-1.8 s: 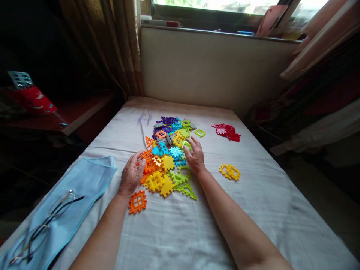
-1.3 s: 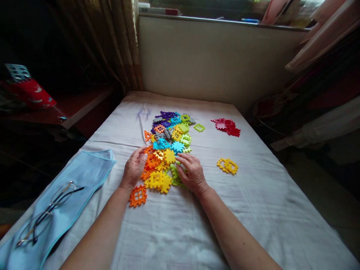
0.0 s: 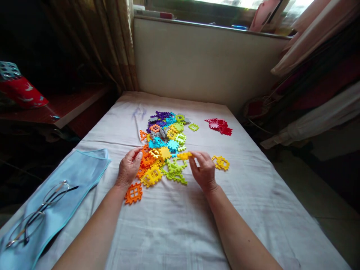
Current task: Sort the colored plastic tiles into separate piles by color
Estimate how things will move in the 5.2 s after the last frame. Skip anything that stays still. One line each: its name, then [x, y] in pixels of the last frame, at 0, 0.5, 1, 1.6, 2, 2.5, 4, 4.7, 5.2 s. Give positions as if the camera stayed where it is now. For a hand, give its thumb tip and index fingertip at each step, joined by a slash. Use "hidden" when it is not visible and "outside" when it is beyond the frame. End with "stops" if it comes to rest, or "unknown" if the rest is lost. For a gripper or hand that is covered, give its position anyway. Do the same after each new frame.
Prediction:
solid yellow square tile: [184, 156] [222, 158] [222, 160] [225, 160] [225, 160] [225, 160] hidden hidden hidden
large yellow window tile: [152, 176] [152, 176] [152, 176] [152, 176] [157, 174] [162, 167] [225, 159] [225, 159] hidden
yellow gear-shaped tile: [165, 152] [165, 152] [165, 152] [165, 152] [165, 152] [165, 152] [165, 152] [179, 149] [219, 155]
orange window tile: [134, 194] [134, 194] [134, 194] [136, 195] [146, 184] stops
left hand: [141, 154]/[143, 149] [141, 153]/[143, 149] [139, 153]/[140, 148] [140, 163]/[141, 155] [144, 149]/[146, 143] [140, 149]/[142, 144] [144, 151]/[147, 147] stops
right hand: [191, 157]/[187, 153] [229, 153]/[227, 152] [230, 155]/[228, 150] [166, 178]/[161, 171] [155, 181]/[152, 169] [161, 178]/[160, 166] [188, 156]/[186, 152] [177, 156]/[181, 150] [217, 156]/[221, 154]

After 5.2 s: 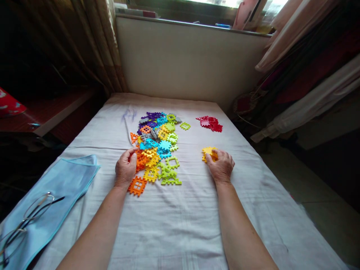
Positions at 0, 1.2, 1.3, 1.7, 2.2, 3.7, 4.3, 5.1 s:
small yellow window tile: [151, 174] [149, 176] [149, 176] [180, 153] [217, 152] [213, 151] hidden hidden
yellow cutout tile: [152, 157] [152, 157] [152, 157] [152, 157] [152, 157] [169, 163] [221, 150] [215, 150]
left hand: [134, 154]/[137, 149] [137, 155]/[140, 149] [142, 156]/[144, 149] [146, 158]/[146, 149] [140, 156]/[140, 152] [139, 161]/[145, 158] stops
right hand: [209, 154]/[212, 151] [153, 183]/[152, 175] [154, 182]/[153, 175] [184, 159]/[185, 154] [216, 153]/[219, 151] [167, 166]/[168, 164] [218, 150]/[225, 146] [188, 154]/[186, 149]

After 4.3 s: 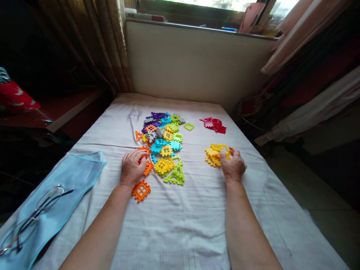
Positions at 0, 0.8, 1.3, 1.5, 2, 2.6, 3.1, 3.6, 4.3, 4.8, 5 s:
small yellow window tile: [166, 151] [166, 151] [165, 151] [164, 151] [205, 152] [217, 154] [218, 155] [218, 155] hidden hidden hidden
yellow frame tile: [164, 166] [164, 166] [164, 166] [164, 166] [164, 166] [164, 166] [164, 166] [161, 165] [207, 148] [220, 152] [220, 152]
right hand: [222, 151]/[229, 148] [191, 153]/[190, 149] [160, 154]/[169, 149] [161, 154]/[169, 149] [202, 155]/[208, 150] [217, 158]/[223, 153] [186, 160]/[185, 155] [163, 172]/[164, 163] [207, 154]/[210, 147] [221, 156]/[225, 153] [221, 156]/[224, 153]

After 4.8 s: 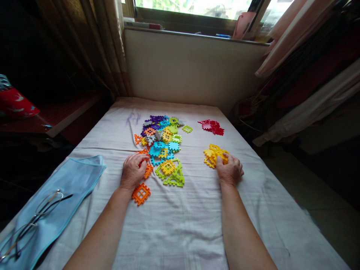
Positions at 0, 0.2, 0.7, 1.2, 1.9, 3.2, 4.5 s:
small yellow window tile: [168, 167] [168, 167] [168, 167] [166, 167] [210, 153] [215, 153] hidden
small yellow tile: [164, 153] [164, 153] [164, 153] [164, 153] [164, 153] [162, 155] [202, 149]
right hand: [220, 158]/[223, 155] [220, 158]/[223, 154] [181, 164]/[179, 161] [166, 173]/[168, 165] [209, 155]/[211, 153] [164, 159]/[163, 154] [197, 146]/[197, 142]

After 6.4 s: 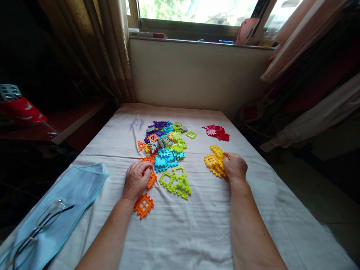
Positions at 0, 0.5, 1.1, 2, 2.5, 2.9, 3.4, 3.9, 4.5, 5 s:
yellow notched tile: [174, 136] [174, 136] [174, 137] [213, 149] [215, 150] [215, 150] [215, 150] hidden hidden hidden
yellow lattice tile: hidden hidden hidden [172, 138] [172, 138] [172, 138] [176, 138] [217, 152] [214, 151] [214, 151]
right hand: [227, 158]/[222, 154] [176, 142]/[171, 139] [173, 142]/[171, 133] [210, 150]/[214, 148] [178, 141]/[175, 137] [172, 143]/[171, 139] [177, 139]/[178, 139] [225, 153]/[223, 152] [182, 150]/[180, 147] [154, 147]/[155, 147]

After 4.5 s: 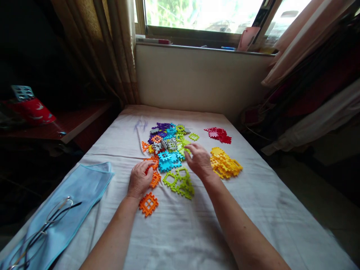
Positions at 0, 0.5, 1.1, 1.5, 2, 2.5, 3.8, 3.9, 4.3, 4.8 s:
small yellow toothed tile: [151, 149] [151, 149] [151, 148] [184, 142] [219, 152] hidden hidden hidden hidden hidden
pile of yellow tiles: [226, 163] [226, 163] [226, 163] [226, 163] [221, 162] [226, 155] [230, 152] stops
heap of mixed-color tiles: [169, 143] [169, 143] [169, 143] [169, 143] [169, 143] [169, 143] [170, 144] [170, 144] [166, 150] [170, 155]
left hand: [150, 168]/[156, 164] [148, 168]/[154, 164] [146, 166]/[152, 163] [146, 166]/[152, 163] [148, 167]/[152, 164] [148, 167]/[152, 165] [136, 160]/[140, 157] [136, 161]/[140, 157] [137, 159]/[142, 156] [146, 168]/[143, 157]
right hand: [186, 151]/[184, 148] [158, 147]/[159, 148] [152, 148]/[152, 149] [188, 141]/[186, 140] [219, 163]/[219, 157] [216, 158]/[215, 153] [165, 125]/[168, 124] [162, 127]/[165, 126] [158, 142]/[158, 139] [179, 195]/[178, 168]

